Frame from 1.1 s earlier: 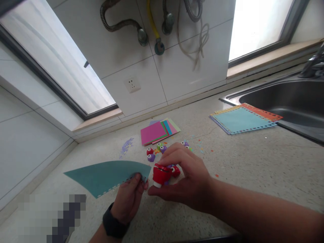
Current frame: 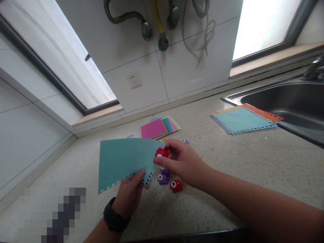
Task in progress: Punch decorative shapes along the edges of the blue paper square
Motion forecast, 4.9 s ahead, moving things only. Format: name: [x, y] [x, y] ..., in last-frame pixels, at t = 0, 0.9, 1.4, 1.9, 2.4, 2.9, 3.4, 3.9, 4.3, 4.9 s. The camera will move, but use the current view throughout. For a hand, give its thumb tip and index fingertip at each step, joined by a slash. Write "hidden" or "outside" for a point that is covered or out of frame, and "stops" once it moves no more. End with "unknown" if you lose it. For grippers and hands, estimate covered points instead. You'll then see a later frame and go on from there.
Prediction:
light blue paper square: [127, 161] [136, 152] [138, 152] [136, 152] [137, 152] [136, 152] [134, 153] [133, 153] [142, 153] [148, 153]
red craft punch: [162, 155] [157, 161] [155, 166] [154, 167] [154, 167] [155, 168] [154, 169] [167, 141] [180, 132] [182, 135]
left hand: [145, 169]/[146, 179] [147, 169]/[147, 174] [149, 169]/[148, 177] [149, 170]/[148, 177] [149, 170]/[148, 177] [149, 172]/[148, 176] [150, 173]/[148, 178] [147, 171]/[144, 186] [144, 170]/[147, 176] [145, 170]/[151, 166]
right hand: [153, 160]/[161, 157] [152, 159]/[160, 166] [150, 166]/[157, 171] [150, 166]/[157, 173] [149, 166]/[158, 173] [149, 169]/[157, 174] [148, 170]/[157, 173] [164, 139]/[165, 143] [178, 130]/[180, 133] [181, 136]/[183, 140]

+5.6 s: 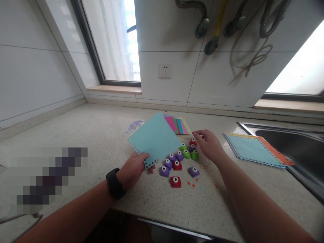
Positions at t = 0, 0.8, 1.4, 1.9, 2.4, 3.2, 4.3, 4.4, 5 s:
light blue paper square: [155, 139] [136, 129] [145, 134] [141, 137] [141, 140] [140, 142] [149, 136] [149, 136] [150, 139]
purple craft punch: [172, 157] [172, 157] [174, 148] [198, 132] [192, 154] [191, 155] [177, 148] [176, 148] [171, 152]
left hand: [151, 154]/[152, 154] [145, 144]/[142, 141] [152, 149]/[153, 144] [150, 150]/[150, 142] [154, 151]/[156, 147] [154, 152]/[156, 148] [154, 155]/[151, 161] [155, 155]/[151, 163] [155, 157]/[152, 160]
right hand: [194, 133]/[192, 136] [182, 148]/[180, 146] [176, 147]/[175, 148] [198, 136]/[200, 130] [181, 164]/[193, 148] [180, 164]/[191, 149] [173, 148]/[176, 150] [174, 148]/[175, 150] [170, 151]/[173, 157]

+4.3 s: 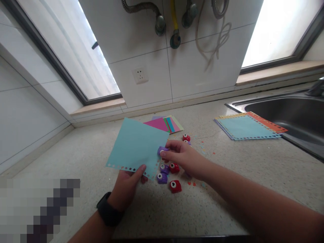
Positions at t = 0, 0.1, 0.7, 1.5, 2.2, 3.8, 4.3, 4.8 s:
purple craft punch: [163, 152] [162, 153] [159, 158] [159, 162] stops
left hand: [146, 165]/[145, 173] [146, 165]/[145, 174] [147, 167]/[145, 171] [148, 169]/[150, 170] [149, 169]/[150, 166] unknown
right hand: [159, 154]/[163, 155] [159, 154]/[163, 155] [157, 157]/[163, 162] [156, 161]/[162, 165] stops

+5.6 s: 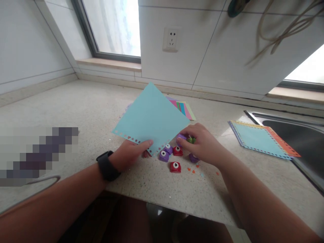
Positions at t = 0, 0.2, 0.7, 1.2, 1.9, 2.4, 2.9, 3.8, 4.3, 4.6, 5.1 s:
light blue paper square: [151, 119] [155, 121] [158, 122] [147, 115] [132, 110] [140, 114] [140, 121] [135, 127] [136, 128] [138, 128] [150, 125]
purple craft punch: [182, 139] [180, 143] hidden hidden [182, 140] [185, 137] [215, 112] [231, 133] [217, 137] [208, 135] [186, 132]
left hand: [153, 141]/[147, 154] [151, 141]/[151, 146] [151, 140]/[152, 142] [147, 135]/[148, 139] [142, 130]/[144, 128] [151, 135]/[149, 143] [151, 136]/[148, 151] [152, 138]/[147, 155] [153, 139]/[147, 156] [153, 140]/[147, 156] [156, 141]/[146, 156]
right hand: [178, 139]/[177, 139] [176, 143]/[177, 144] [174, 144]/[173, 148] [181, 135]/[173, 135] [199, 129]/[199, 134] [184, 138]/[184, 136] [219, 114]/[219, 107] [212, 141]/[240, 125] [200, 150]/[218, 130] [196, 146]/[208, 127] [185, 131]/[185, 139]

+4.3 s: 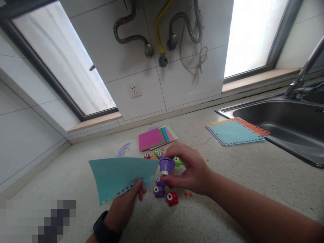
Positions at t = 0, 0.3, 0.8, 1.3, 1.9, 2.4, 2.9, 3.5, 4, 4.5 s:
light blue paper square: [122, 177] [123, 176] [134, 167] [137, 164] [136, 163] [135, 163] stops
purple craft punch: [167, 165] [164, 164] [160, 163] [159, 167] [157, 169] [157, 169] [156, 170] [156, 170] [156, 169] [166, 153]
right hand: [161, 181]/[164, 160] [161, 177]/[161, 159] [157, 163]/[163, 168] [156, 167]/[162, 169] [154, 168]/[158, 170] [153, 169]/[159, 170] [153, 169]/[159, 170] [152, 170]/[159, 171] [153, 168]/[160, 170] [162, 150]/[165, 154]

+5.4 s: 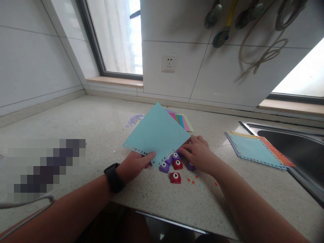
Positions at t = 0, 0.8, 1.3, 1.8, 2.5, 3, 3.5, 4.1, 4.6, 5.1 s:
light blue paper square: [157, 135] [144, 127] [141, 126] [148, 131] [143, 137] [128, 141] [125, 141] [140, 144] [149, 135] [152, 135]
green craft punch: hidden hidden [184, 143] [183, 142] [211, 124] [210, 145] [201, 149] [190, 144] [180, 148] [178, 149]
left hand: [157, 153]/[147, 166] [150, 145]/[147, 158] [149, 144]/[146, 153] [155, 149]/[148, 164] [153, 150]/[145, 168] [147, 150]/[146, 167] [145, 151]/[144, 166] [146, 158]/[145, 163] [152, 154]/[147, 164] [155, 155]/[148, 165]
right hand: [180, 148]/[178, 151] [184, 145]/[181, 143] [193, 140]/[190, 137] [181, 142]/[183, 142] [219, 125]/[216, 121] [203, 157]/[216, 140] [196, 161]/[204, 144] [190, 148]/[189, 142] [179, 147]/[178, 152] [177, 147]/[176, 153]

